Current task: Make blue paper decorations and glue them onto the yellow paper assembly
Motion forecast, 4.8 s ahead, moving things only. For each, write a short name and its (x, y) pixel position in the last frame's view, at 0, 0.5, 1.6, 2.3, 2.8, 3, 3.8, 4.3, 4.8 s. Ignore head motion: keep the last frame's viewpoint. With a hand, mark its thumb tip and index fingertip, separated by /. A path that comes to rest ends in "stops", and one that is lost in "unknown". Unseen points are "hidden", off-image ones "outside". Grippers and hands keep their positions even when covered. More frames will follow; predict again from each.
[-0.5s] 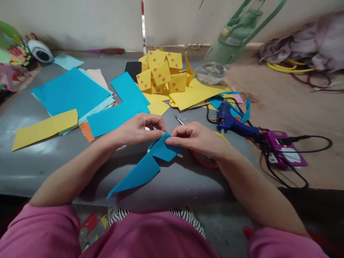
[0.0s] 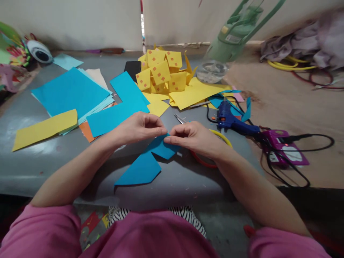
folded blue paper cutout: (149, 158) (151, 150) (168, 139) (165, 111) (153, 147) (151, 143) (153, 141) (152, 138) (151, 136)
left hand: (170, 131)/(163, 135) (171, 129)/(164, 131) (173, 135)/(167, 132) (154, 102)/(147, 110) (147, 156)/(151, 149) (142, 154)/(145, 156) (149, 163)/(148, 154) (154, 160)/(146, 156) (150, 156)/(144, 159)
right hand: (161, 141)/(175, 146) (167, 128)/(175, 137) (191, 130)/(191, 130) (197, 115)/(200, 96) (171, 159)/(166, 156) (165, 161)/(162, 151) (164, 160)/(163, 159) (162, 148)/(167, 153) (160, 145)/(166, 147)

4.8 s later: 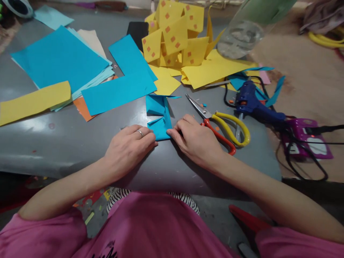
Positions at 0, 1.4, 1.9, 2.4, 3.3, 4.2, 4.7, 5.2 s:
folded blue paper cutout: (159, 118) (160, 111) (158, 96) (166, 94) (184, 112) (182, 111) (187, 124) (187, 130)
left hand: (157, 141)/(149, 143) (158, 129)/(156, 129) (158, 126)/(157, 113) (163, 111)/(162, 114) (182, 100)/(188, 84) (182, 90)/(175, 102) (179, 94)/(170, 110) (176, 101)/(165, 116)
right hand: (168, 129)/(174, 132) (166, 128)/(171, 128) (174, 122)/(171, 105) (174, 112)/(172, 108) (186, 88)/(198, 78) (179, 90)/(179, 88) (177, 91)/(174, 94) (171, 98)/(171, 103)

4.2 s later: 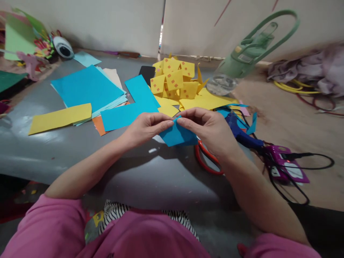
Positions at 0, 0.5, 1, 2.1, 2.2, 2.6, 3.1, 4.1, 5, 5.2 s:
folded blue paper cutout: (178, 134) (182, 144) (182, 149) (178, 121) (178, 121) (180, 121) (176, 121) (183, 140) (186, 143) (205, 134)
left hand: (178, 121)/(174, 127) (176, 122)/(170, 132) (174, 127)/(166, 137) (164, 112)/(158, 115) (164, 113)/(159, 116) (164, 110)/(160, 117) (160, 110)/(156, 116) (179, 132)/(171, 139) (180, 136)/(172, 143) (177, 131)/(173, 136)
right hand: (176, 120)/(176, 118) (175, 120)/(172, 121) (170, 124)/(170, 127) (193, 112)/(195, 114) (193, 113)/(195, 113) (193, 113)/(194, 111) (189, 112)/(189, 109) (175, 123)/(173, 127) (178, 122)/(178, 128) (190, 112)/(189, 119)

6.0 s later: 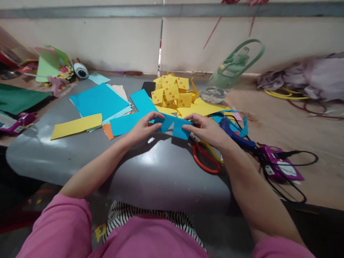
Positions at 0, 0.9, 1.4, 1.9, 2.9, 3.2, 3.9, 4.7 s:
small orange paper scrap: hidden hidden hidden hidden hidden hidden (173, 131) (166, 123)
left hand: (164, 123)/(163, 117) (157, 123)/(154, 124) (152, 115)/(152, 104) (156, 119)/(157, 108) (160, 123)/(162, 120) (162, 123)/(164, 121) (174, 130)/(171, 130) (167, 122)/(164, 124)
right hand: (182, 126)/(181, 122) (180, 124)/(183, 127) (206, 115)/(204, 108) (249, 142)/(245, 145) (214, 130)/(213, 134) (214, 126)/(212, 130) (175, 127)/(174, 131) (213, 159)/(209, 148)

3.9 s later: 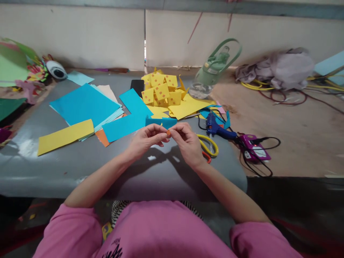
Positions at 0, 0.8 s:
red and yellow scissors: (207, 147) (196, 145)
small orange paper scrap: (168, 134) (161, 127)
left hand: (169, 134)/(166, 133) (163, 126)/(159, 127)
right hand: (170, 130)/(169, 133) (204, 151)/(199, 142)

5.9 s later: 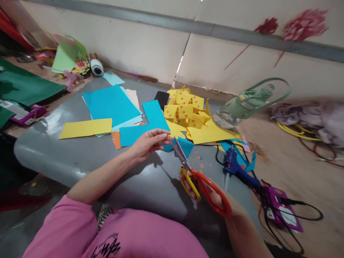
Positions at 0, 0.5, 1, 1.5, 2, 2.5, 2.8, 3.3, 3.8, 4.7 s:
red and yellow scissors: hidden hidden hidden (190, 177) (193, 170) (192, 171) (191, 172) (190, 174) (192, 175) (187, 164)
small orange paper scrap: (169, 134) (170, 135) (171, 134) (169, 136) (172, 143) (170, 140) stops

